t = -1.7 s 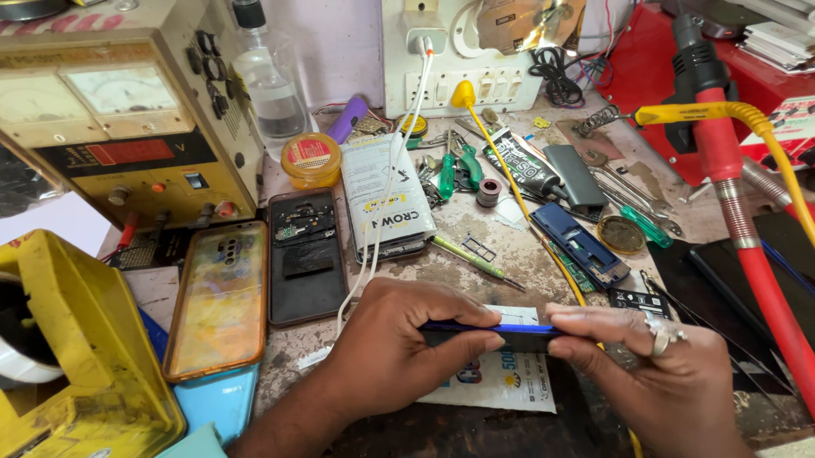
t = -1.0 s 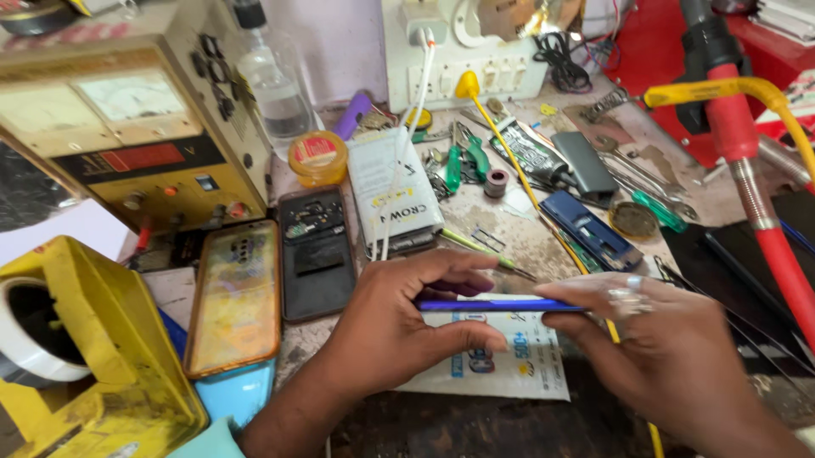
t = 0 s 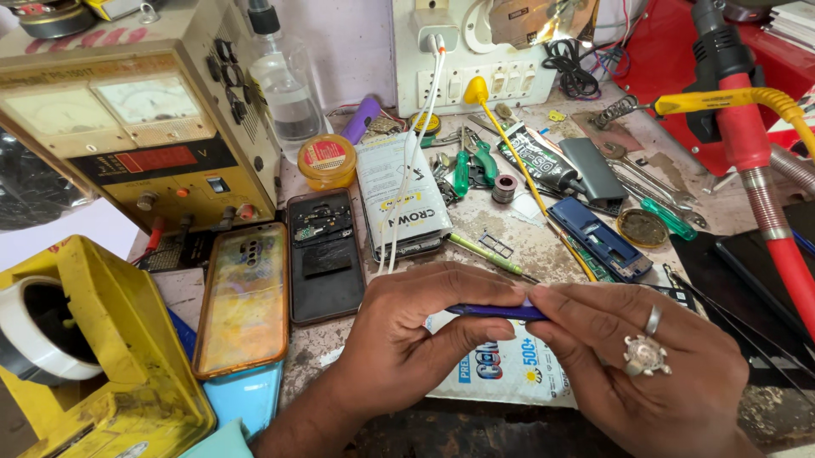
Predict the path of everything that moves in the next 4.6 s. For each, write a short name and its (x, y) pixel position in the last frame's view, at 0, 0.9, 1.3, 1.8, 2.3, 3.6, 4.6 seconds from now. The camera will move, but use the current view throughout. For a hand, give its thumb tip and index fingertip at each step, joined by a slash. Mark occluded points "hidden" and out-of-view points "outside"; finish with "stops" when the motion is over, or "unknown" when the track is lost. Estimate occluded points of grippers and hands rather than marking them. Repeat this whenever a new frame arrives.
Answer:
blue smartphone with printed screen film: (509, 312) (506, 309) (521, 296) (542, 325) (561, 326) (556, 317) (520, 307)
left hand: (506, 332)/(515, 293) (505, 324)/(507, 290) (496, 314)/(504, 264) (540, 357)/(536, 299) (554, 358)/(557, 302) (520, 344)/(534, 284) (499, 329)/(502, 291)
right hand: (537, 320)/(547, 289) (518, 321)/(542, 299) (549, 304)/(578, 276) (578, 327)/(600, 306) (581, 328)/(605, 299) (586, 337)/(594, 300) (561, 327)/(574, 282)

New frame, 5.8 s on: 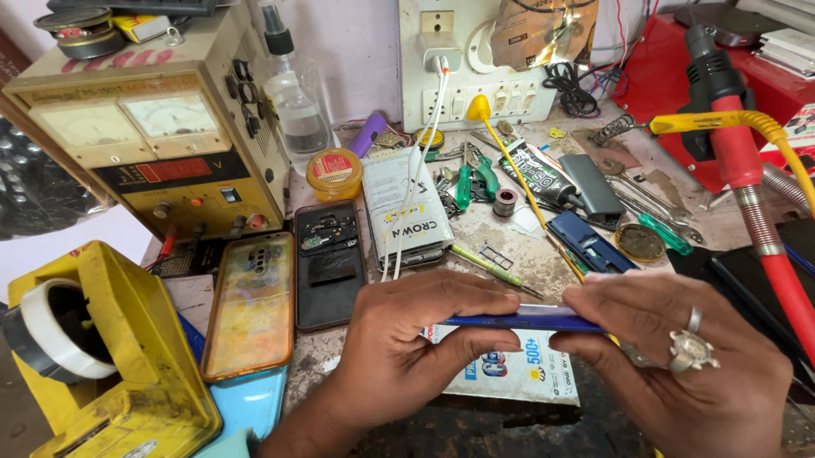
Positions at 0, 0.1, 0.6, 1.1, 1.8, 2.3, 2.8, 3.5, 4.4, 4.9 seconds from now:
blue smartphone with printed screen film: (528, 322) (533, 326) (515, 335) (518, 341) (519, 346) (482, 290) (519, 315) (534, 293) (557, 272) (551, 285)
left hand: (510, 347)/(508, 304) (510, 348)/(512, 304) (484, 328)/(483, 297) (494, 338)/(492, 305) (497, 340)/(496, 310) (484, 299)/(466, 266) (522, 328)/(528, 287) (508, 299)/(517, 266) (523, 314)/(533, 262) (530, 324)/(522, 272)
right hand: (557, 343)/(580, 288) (564, 342)/(579, 296) (567, 362)/(584, 305) (567, 371)/(572, 332) (565, 373)/(573, 336) (535, 334)/(530, 292) (557, 329)/(566, 284) (566, 311)/(573, 262) (629, 258)/(622, 231) (581, 293)/(578, 255)

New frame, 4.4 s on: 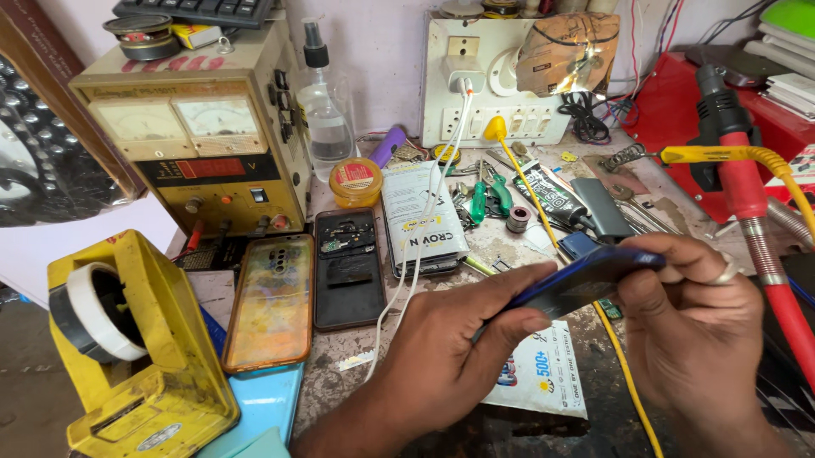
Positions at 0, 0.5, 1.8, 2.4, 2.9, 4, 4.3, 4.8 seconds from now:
blue smartphone with printed screen film: (567, 288) (560, 300) (504, 325) (506, 342) (515, 350) stops
SIM card tray: (504, 266) (504, 266) (504, 266) (504, 266) (508, 270) (613, 268) (610, 266) (574, 312)
left hand: (535, 324)/(545, 276) (539, 336)/(534, 285) (461, 308)/(471, 288) (451, 352)/(465, 318) (461, 365)/(470, 336) (483, 355)/(488, 329) stops
right hand: (637, 278)/(631, 252) (588, 310)/(588, 272) (551, 269)/(551, 260) (523, 275)/(515, 258) (518, 285)/(519, 270) (629, 269)/(611, 252) (627, 280)/(616, 264) (582, 319)/(576, 305)

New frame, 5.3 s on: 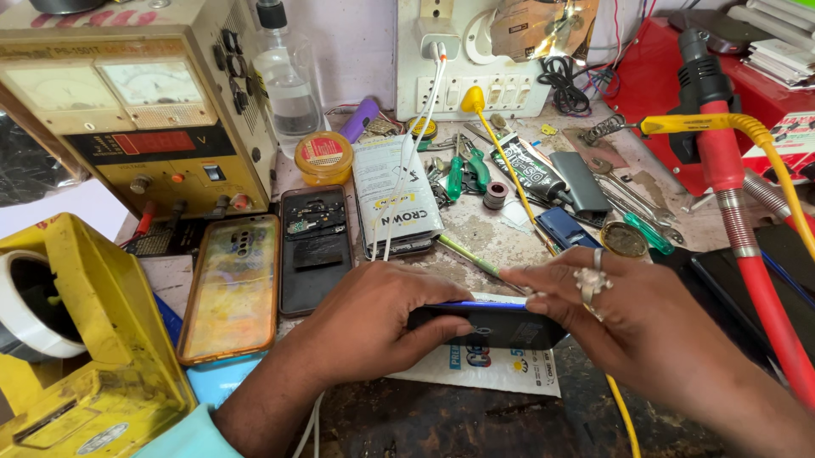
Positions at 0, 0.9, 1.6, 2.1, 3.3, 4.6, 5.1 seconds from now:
blue smartphone with printed screen film: (489, 324) (491, 327) (491, 327) (494, 326) (515, 343) stops
SIM card tray: (528, 295) (549, 299) (542, 300) hidden hidden hidden hidden
left hand: (461, 332)/(465, 309) (462, 335)/(467, 313) (461, 336)/(466, 311) (461, 335)/(466, 313) (476, 367)/(472, 353) (480, 368)/(474, 360) (483, 365)/(478, 355)
right hand: (539, 307)/(529, 291) (552, 325)/(568, 295) (557, 314)/(554, 293) (550, 337)/(543, 303) (538, 367)/(548, 337) (587, 348)/(596, 335) (575, 353)/(577, 339)

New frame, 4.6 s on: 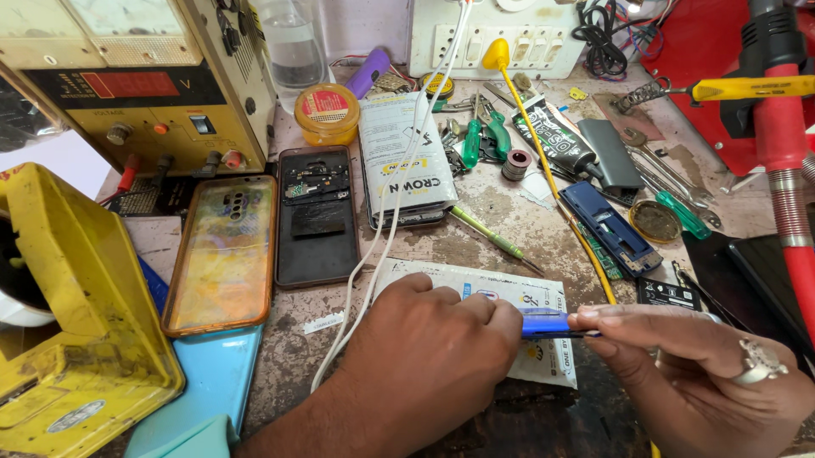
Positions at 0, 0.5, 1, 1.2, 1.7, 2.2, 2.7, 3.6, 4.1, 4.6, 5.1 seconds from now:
blue smartphone with printed screen film: (527, 326) (530, 324) (529, 324) (526, 321) (522, 312) (514, 305) (511, 227) (508, 259) (525, 275) (531, 285) (511, 274)
left hand: (484, 349)/(478, 340) (488, 346)/(483, 336) (489, 346)/(485, 335) (487, 343)/(483, 333) (479, 341)/(480, 325) (489, 330)/(473, 320) (493, 236)/(492, 221) (491, 260)/(496, 216) (516, 261)/(518, 220) (525, 271)/(534, 237) (519, 250)/(522, 204)
right hand: (602, 336)/(613, 323) (589, 340)/(595, 327) (556, 358)/(560, 332) (546, 351)/(553, 322) (559, 342)/(542, 317) (570, 335)/(539, 301) (559, 239)/(562, 226) (533, 292)/(525, 261) (576, 266)/(581, 220) (576, 274)/(577, 232) (551, 251)/(557, 205)

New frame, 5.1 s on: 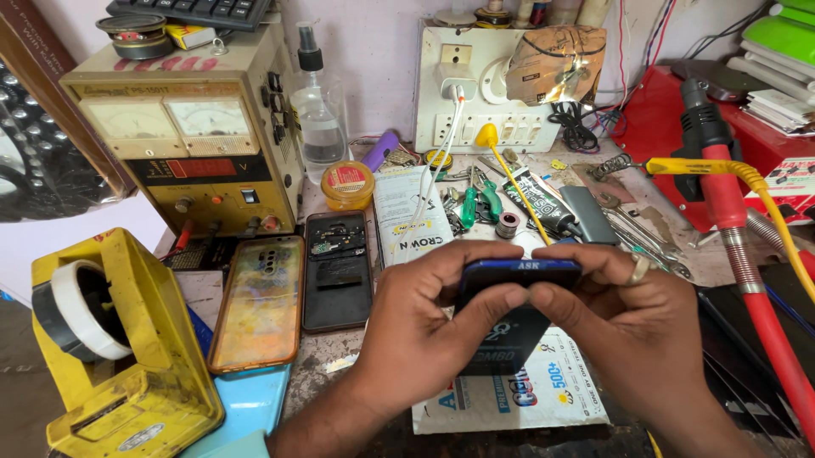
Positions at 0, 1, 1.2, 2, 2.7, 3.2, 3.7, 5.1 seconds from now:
blue smartphone with printed screen film: (509, 318) (496, 310) (497, 314) (492, 313) (491, 313) (491, 313) (494, 308) (495, 244)
left hand: (514, 295)/(515, 256) (498, 265)/(507, 246) (498, 270)/(507, 252) (495, 269)/(504, 251) (486, 261)/(499, 248) (487, 259)/(498, 247) (489, 269)/(498, 233) (491, 263)/(496, 284)
right hand: (544, 297)/(547, 257) (523, 268)/(521, 243) (523, 272)/(519, 247) (553, 254)/(520, 240) (570, 250)/(532, 249) (557, 251)/(534, 244) (564, 243)/(529, 234) (526, 297)/(521, 239)

